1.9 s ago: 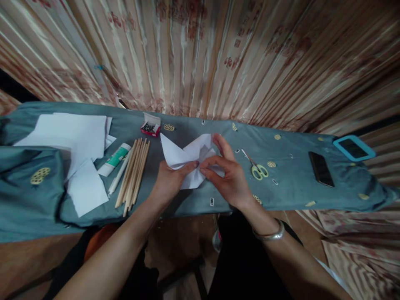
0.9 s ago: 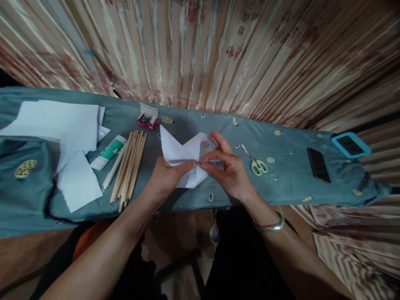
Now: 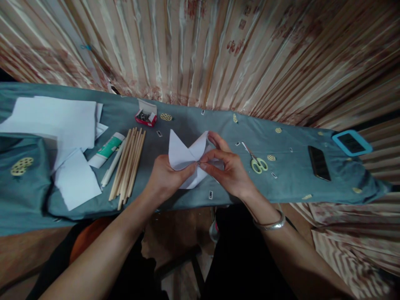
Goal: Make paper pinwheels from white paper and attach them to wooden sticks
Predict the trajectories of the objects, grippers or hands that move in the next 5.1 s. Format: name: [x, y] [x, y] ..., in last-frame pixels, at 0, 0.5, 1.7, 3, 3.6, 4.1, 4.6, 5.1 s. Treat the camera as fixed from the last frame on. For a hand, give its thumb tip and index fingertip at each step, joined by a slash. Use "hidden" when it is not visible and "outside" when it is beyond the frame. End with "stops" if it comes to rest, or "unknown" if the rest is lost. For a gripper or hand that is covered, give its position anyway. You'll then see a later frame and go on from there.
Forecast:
white paper pinwheel: [189, 158] [188, 160] [194, 166] [192, 160] stops

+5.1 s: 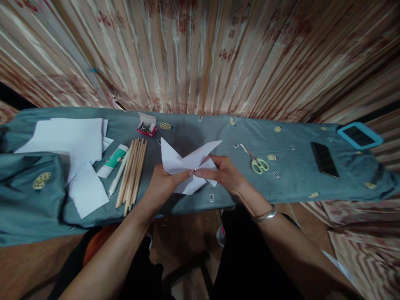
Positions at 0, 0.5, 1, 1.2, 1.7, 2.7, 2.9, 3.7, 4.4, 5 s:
white paper pinwheel: [190, 167] [191, 170] [187, 172] [186, 173] [189, 174] [189, 175] [190, 175] [190, 173] [205, 174] [198, 186]
wooden stick: hidden hidden hidden hidden hidden hidden [129, 173] [174, 154] [181, 176] [183, 173]
left hand: [194, 172]/[188, 167] [194, 174]/[189, 169] [190, 176]/[187, 171] [189, 178]/[187, 172] [131, 166]/[132, 166] [135, 165]/[135, 167] [138, 165]/[138, 168] [161, 167]/[162, 170] [180, 172]/[181, 168] [188, 166]/[187, 168]
right hand: [194, 174]/[196, 171] [194, 176]/[193, 171] [190, 179]/[188, 173] [189, 179]/[186, 174] [195, 178]/[192, 173] [197, 179]/[193, 175] [197, 180]/[193, 176] [198, 178]/[193, 172] [211, 180]/[209, 177] [209, 190]/[205, 188]

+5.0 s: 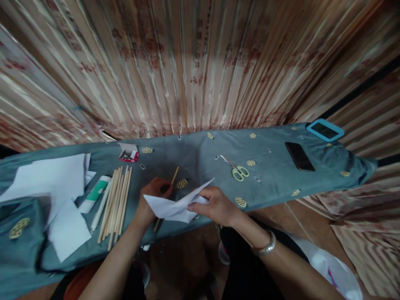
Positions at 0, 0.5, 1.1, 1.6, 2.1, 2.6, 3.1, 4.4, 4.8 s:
white paper pinwheel: [177, 207] [177, 209] [181, 206] [183, 207] [185, 207] [185, 208] [187, 207] [191, 187] [189, 187]
wooden stick: [168, 195] [179, 197] [184, 191] [186, 192] [188, 192] [190, 192] hidden [168, 230] [166, 229]
left hand: [172, 186]/[172, 188] [180, 202]/[180, 200] [177, 203]/[178, 199] unknown
right hand: [188, 209]/[185, 208] [193, 201]/[185, 205] [196, 198]/[188, 201] [196, 201]/[190, 202] [199, 201]/[191, 201] [202, 201]/[193, 200] [201, 204]/[193, 200] [194, 186]/[193, 184] [191, 186]/[191, 181]

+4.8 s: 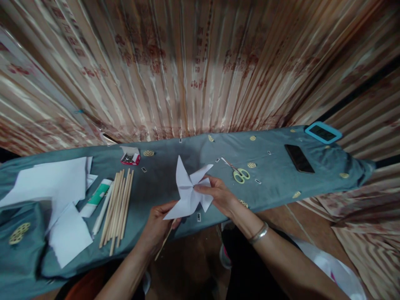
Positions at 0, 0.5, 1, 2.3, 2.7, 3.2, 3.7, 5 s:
white paper pinwheel: [191, 190] [189, 191] [188, 189] [179, 195] [181, 207] [183, 208] [184, 207] [180, 203]
wooden stick: [169, 232] [169, 235] [169, 235] [177, 251] [185, 256] [188, 255] [186, 253] [182, 253]
left hand: [185, 210]/[181, 222] [184, 211]/[183, 219] [183, 212]/[181, 218] [183, 228]/[190, 224] [189, 231]/[193, 231] [193, 231]/[195, 239] [189, 232]/[196, 240] [184, 232]/[193, 237]
right hand: [194, 188]/[193, 183] [192, 189]/[190, 185] [190, 189]/[190, 184] [174, 197]/[182, 194] [180, 208]/[189, 199] [182, 209]/[191, 198] [183, 206]/[191, 197] [178, 196]/[196, 195]

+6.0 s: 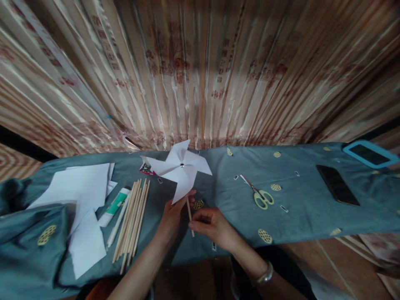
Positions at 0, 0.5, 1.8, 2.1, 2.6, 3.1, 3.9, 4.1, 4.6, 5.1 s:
white paper pinwheel: [181, 167] [189, 159] [198, 163] [201, 166] [202, 169] [197, 164] stops
wooden stick: [189, 208] [193, 195] [194, 199] [195, 206] [196, 208] [193, 201] [193, 198] [194, 205] [194, 205] [194, 200]
metal thumbtack: [182, 165] [190, 158] [198, 162] [202, 165] [203, 168] [198, 163] [198, 163] [201, 163] [202, 167] [200, 165]
left hand: [192, 194]/[193, 193] [198, 201]/[194, 196] [198, 208]/[195, 202] [200, 210]/[198, 203] [199, 214]/[196, 207] [198, 208]/[194, 203] [198, 207]/[196, 202] [200, 208]/[197, 203] [198, 213]/[195, 206] [197, 211]/[194, 205]
right hand: [186, 226]/[192, 230] [190, 213]/[193, 218] [214, 189]/[213, 192] [205, 198]/[204, 201] [232, 170]/[227, 166] [217, 180]/[209, 184] [205, 193]/[204, 200] [199, 197]/[196, 204] [236, 168]/[232, 167] [222, 178]/[220, 181]

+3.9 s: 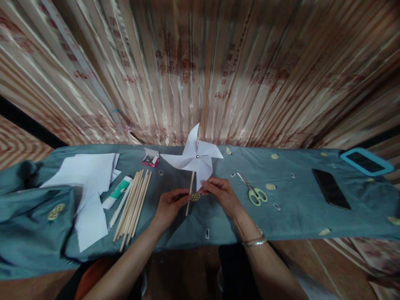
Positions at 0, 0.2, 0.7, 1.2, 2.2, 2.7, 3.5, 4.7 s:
wooden stick: [191, 188] [191, 194] [191, 194] [191, 190] [190, 192] [193, 194] [192, 197] [192, 193]
right hand: [202, 182]/[200, 190] [195, 185]/[193, 192] [232, 162]/[228, 162] [218, 171]/[216, 175] [227, 169]/[224, 172] [224, 171]/[220, 173] [209, 181]/[205, 186] [218, 176]/[217, 177]

